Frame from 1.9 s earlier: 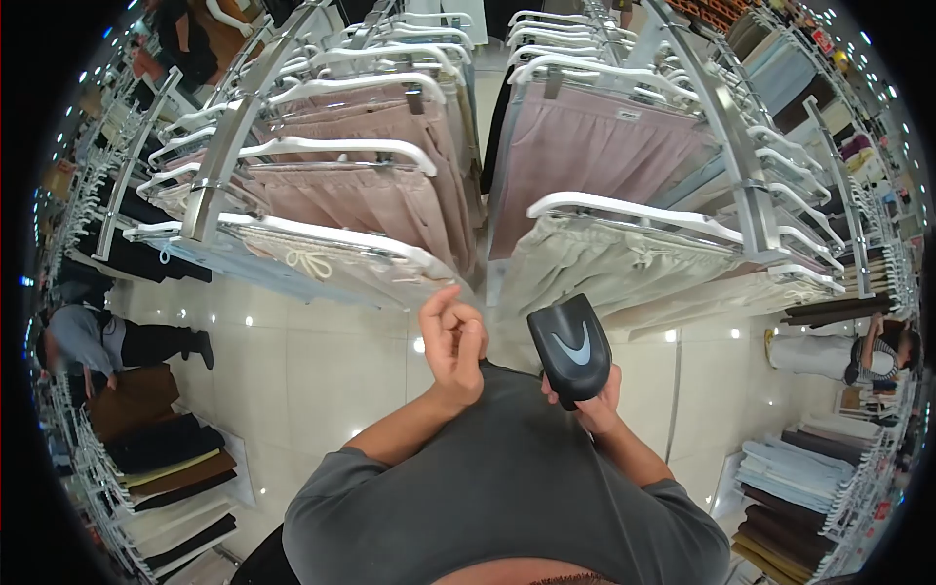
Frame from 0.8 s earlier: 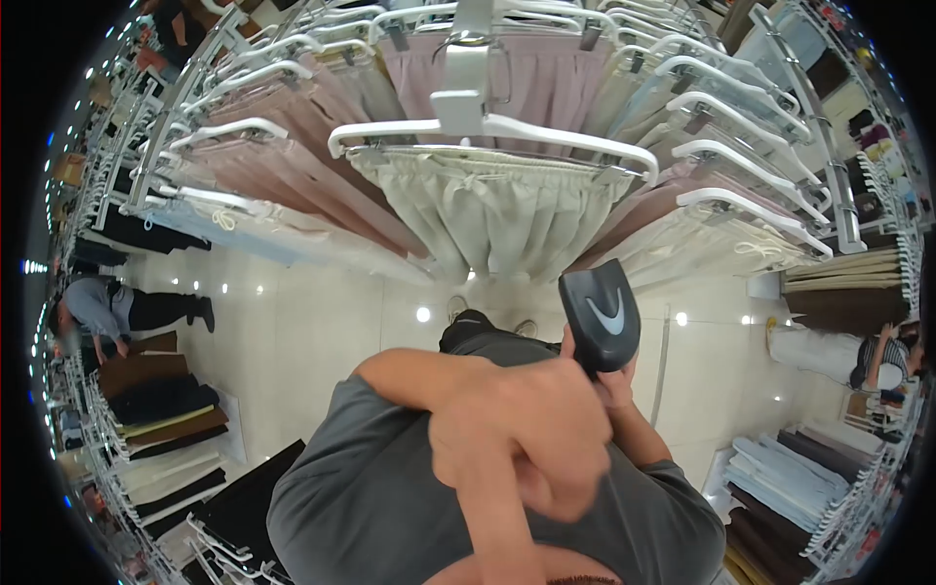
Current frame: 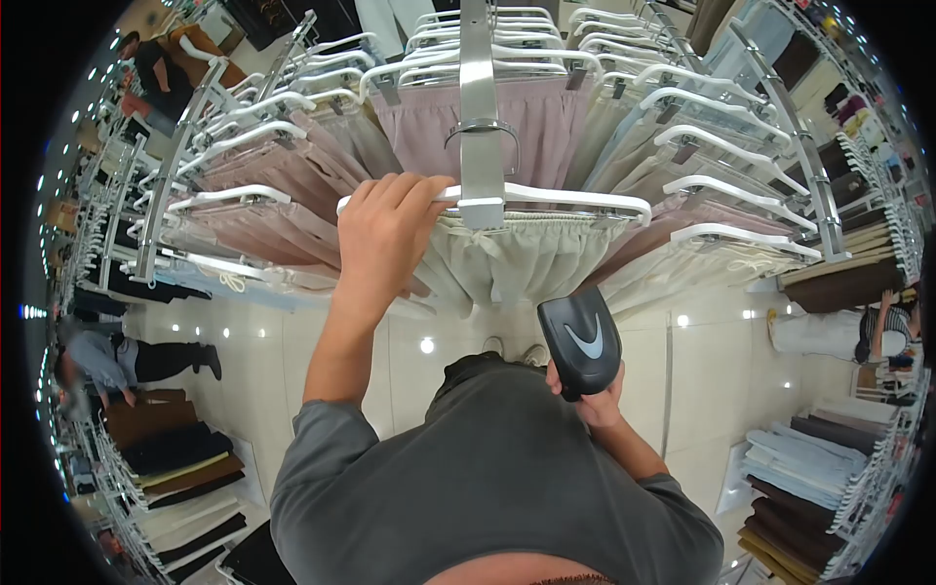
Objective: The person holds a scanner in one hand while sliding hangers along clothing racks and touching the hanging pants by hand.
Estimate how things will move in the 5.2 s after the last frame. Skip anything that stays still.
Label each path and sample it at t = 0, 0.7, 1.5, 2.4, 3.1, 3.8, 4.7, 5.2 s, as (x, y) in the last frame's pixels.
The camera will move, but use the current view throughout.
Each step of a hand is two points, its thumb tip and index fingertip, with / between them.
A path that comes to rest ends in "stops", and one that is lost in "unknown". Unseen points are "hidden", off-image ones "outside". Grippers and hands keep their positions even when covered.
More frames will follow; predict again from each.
black handheld barcode scanner: (581, 342) (616, 354) (718, 399) (743, 370) (730, 353) (601, 367) (509, 352) (612, 366)
sage green pants on a white hanger: (505, 249) (500, 255) (705, 321) (684, 289) stops
cream drawstring pants on a white hanger: (702, 268) (702, 268) (702, 268) (695, 240) (698, 249) (543, 249) (473, 189) (537, 205)
left hand: (440, 204)/(443, 186) (427, 210)/(433, 200) (755, 290)/(779, 276) (735, 253)/(725, 248) (751, 230)/(737, 250) (442, 194)/(448, 218) (377, 138)/(384, 146) (555, 269)/(558, 252)
right hand: (583, 393)/(559, 344) (613, 395)/(602, 374) (731, 426)/(715, 402) (758, 398)/(740, 376) (744, 385)/(726, 353) (630, 402)/(606, 370) (530, 393)/(513, 355) (628, 408)/(610, 369)

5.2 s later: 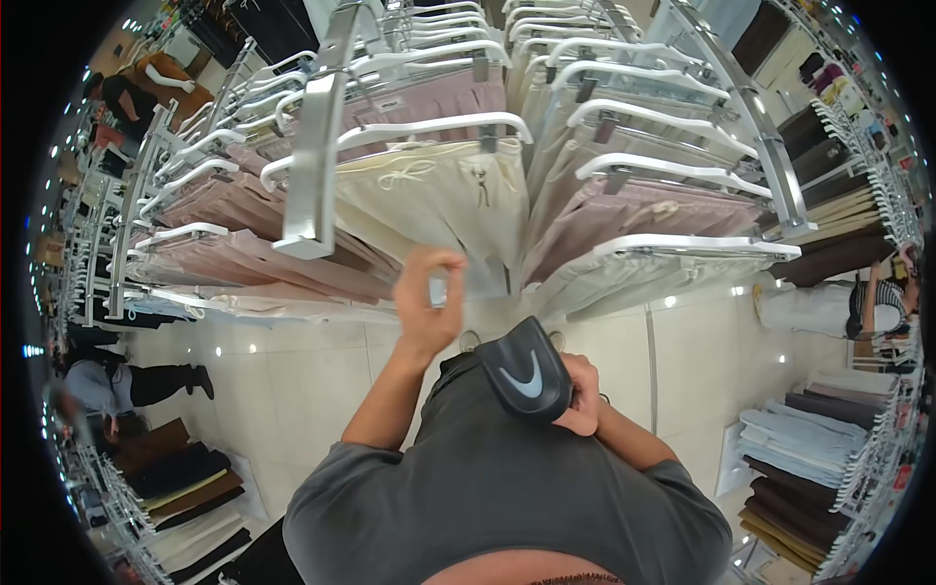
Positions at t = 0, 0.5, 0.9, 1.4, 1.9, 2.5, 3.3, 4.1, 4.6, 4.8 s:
black handheld barcode scanner: (524, 371) (652, 356) (678, 355) (676, 350) stops
sage green pants on a white hanger: (651, 275) (651, 275) (669, 268) (673, 254) (705, 260) (741, 269) stops
left hand: (457, 274)/(455, 256) (647, 254)/(659, 218) (663, 247)/(671, 230) (663, 219)/(663, 210) (665, 226)/(662, 213) (636, 204)/(633, 187) (657, 123)/(644, 110) (677, 172)/(672, 158) (687, 166)/(688, 150) (702, 227)/(706, 210)
right hand: (543, 416)/(523, 374) (659, 397)/(650, 368) (688, 392)/(677, 365) (688, 387)/(675, 363) (691, 382)/(676, 352) stops

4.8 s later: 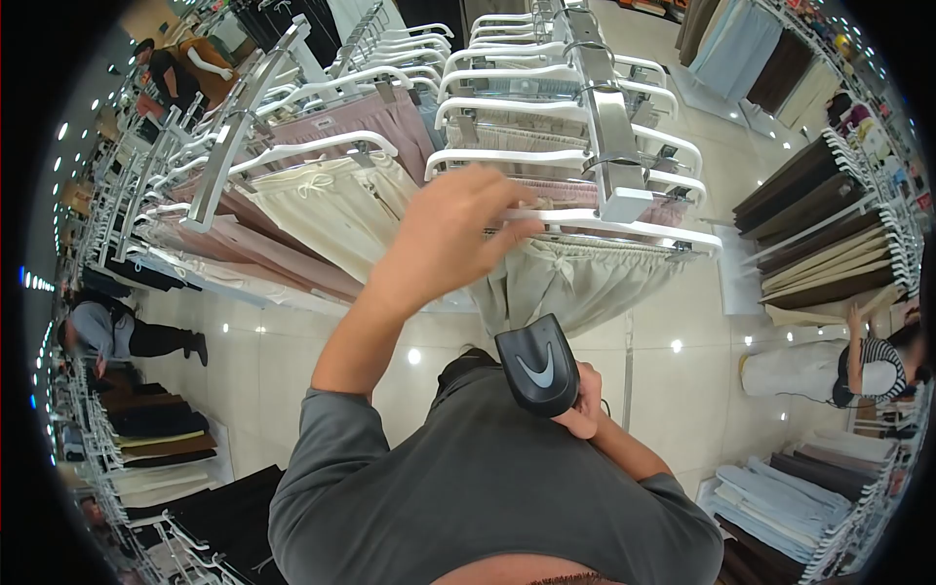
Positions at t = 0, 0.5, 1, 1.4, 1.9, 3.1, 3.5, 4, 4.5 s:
black handheld barcode scanner: (538, 366) (540, 362) (573, 342) (577, 354) (538, 369) (409, 337) (397, 305) (414, 208) (316, 164)
sage green pants on a white hanger: (578, 272) (567, 263) (565, 265) (580, 272) (598, 286) (295, 250) (286, 245) (320, 242) (320, 242)
cream drawstring pants on a white hanger: (339, 209) (339, 209) (339, 209) (339, 209) (339, 209) (339, 209) (339, 209) (277, 172) (304, 170)
left hand: (528, 222)/(530, 202) (517, 221)/(514, 204) (487, 231)/(481, 194) (527, 228)/(533, 209) (566, 233)/(569, 213) (232, 214)/(226, 205) (227, 205)/(222, 191) (256, 152)/(260, 140) (272, 163)/(278, 146)
right hand: (546, 412)/(536, 377) (543, 409)/(534, 372) (558, 389)/(549, 355) (560, 397)/(555, 376) (536, 413)/(534, 377) (386, 375)/(389, 343) (363, 332)/(378, 299) (383, 239)/(393, 204) (319, 196)/(320, 151)

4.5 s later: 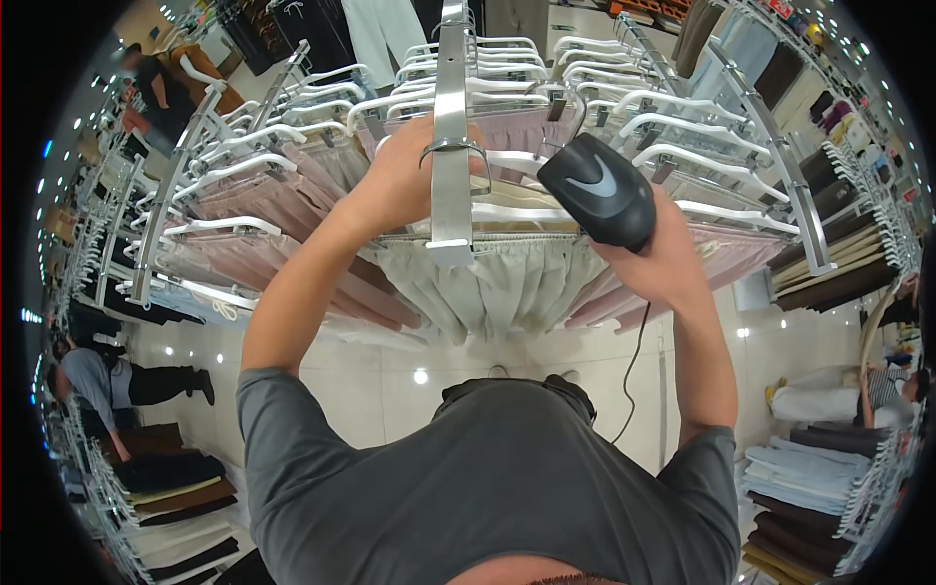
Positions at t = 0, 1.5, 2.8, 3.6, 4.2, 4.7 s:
black handheld barcode scanner: (600, 193) (818, 315) (636, 370) (531, 393) (491, 493) (431, 523)
sage green pants on a white hanger: (490, 278) (490, 278) (515, 278) (503, 258) (477, 260) (477, 260)
cream drawstring pants on a white hanger: (505, 187) (677, 320) (672, 288) stops
left hand: (472, 172)/(481, 150) (731, 279)/(749, 262) (456, 224)/(447, 200) (446, 207)/(440, 191) (583, 429)/(588, 429) (562, 455)/(565, 457)
right hand: (605, 231)/(608, 180) (802, 337)/(815, 306) (612, 402)/(607, 377) (547, 424)/(541, 380) (520, 524)/(491, 500) (465, 556)/(437, 531)

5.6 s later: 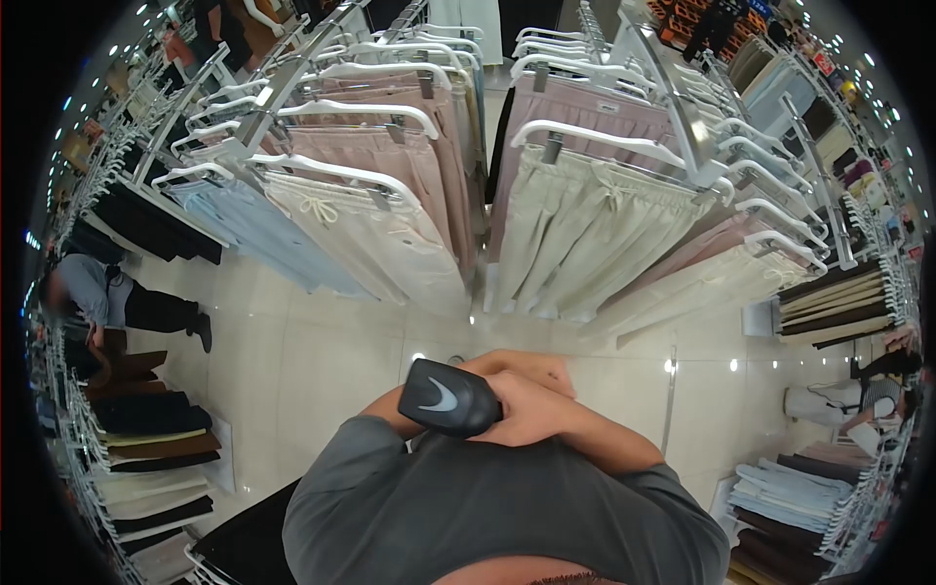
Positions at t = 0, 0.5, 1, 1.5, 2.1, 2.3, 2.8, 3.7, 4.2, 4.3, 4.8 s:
black handheld barcode scanner: (448, 399) (425, 356) (435, 333) (409, 310) (307, 295) (306, 288) (312, 283) (431, 321) (534, 325) (546, 326) (571, 313)
sage green pants on a white hanger: (592, 222) (592, 222) (592, 222) (592, 222) (592, 222) (592, 222) (592, 222) (592, 222) (592, 222) (592, 222) (594, 191)
pale blush drawstring pants on a white hanger: (373, 241) (373, 241) (373, 241) (373, 241) (373, 241) (373, 241) (357, 225) (506, 273) (605, 282) (601, 274) (583, 259)
left hand: (549, 387)/(548, 398) (445, 324)/(452, 346) (475, 353)/(478, 349) (433, 307)/(429, 309) (320, 280)/(319, 282) (291, 235)/(288, 241) (275, 165)/(274, 149) (455, 191)/(478, 174) (611, 200)/(629, 184) (605, 196)/(623, 182) (586, 133)/(583, 127)
right hand: (471, 439)/(453, 406) (422, 394)/(421, 362) (444, 371)/(443, 333) (415, 349)/(420, 310) (308, 333)/(313, 296) (303, 327)/(308, 292) (303, 321)/(313, 296) (441, 367)/(441, 324) (553, 369)/(543, 325) (566, 368)/(555, 323) (595, 354)/(583, 306)

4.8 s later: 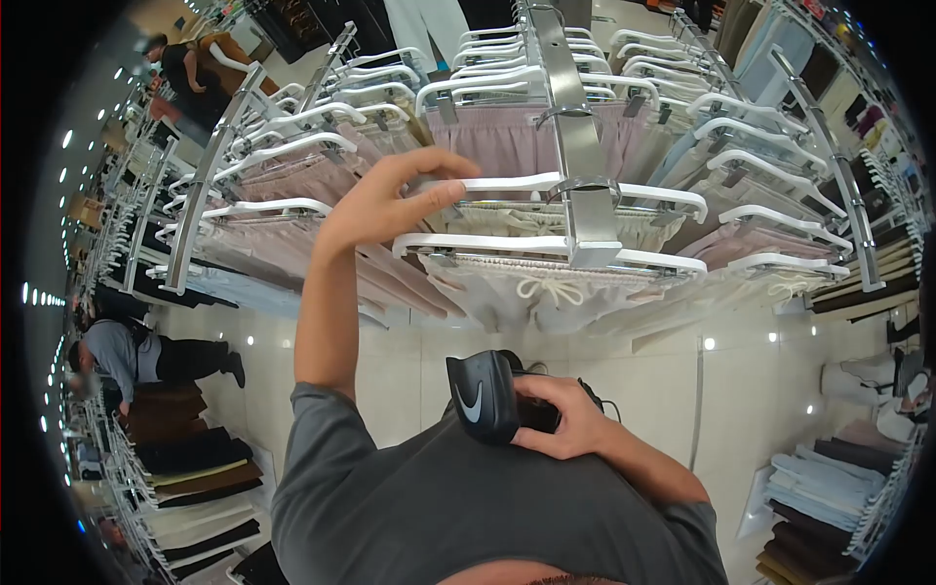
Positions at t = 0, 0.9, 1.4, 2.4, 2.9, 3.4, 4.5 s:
black handheld barcode scanner: (484, 396) (459, 396) (436, 398) (273, 386) (270, 373) (284, 379) (237, 365)
sage green pants on a white hanger: (544, 219) (557, 218) (520, 242) (315, 281) (302, 286) stops
left hand: (462, 193)/(469, 178) (513, 193)/(522, 206) (435, 253)/(447, 246) (208, 279)/(218, 266) (204, 277)/(209, 269) (206, 301)/(203, 297) (176, 293)/(168, 290)
right hand: (512, 439)/(500, 386) (493, 437)/(472, 389) (470, 440)/(448, 391) (288, 416)/(279, 385) (276, 406)/(277, 380) (287, 414)/(289, 387) (240, 391)/(243, 371)

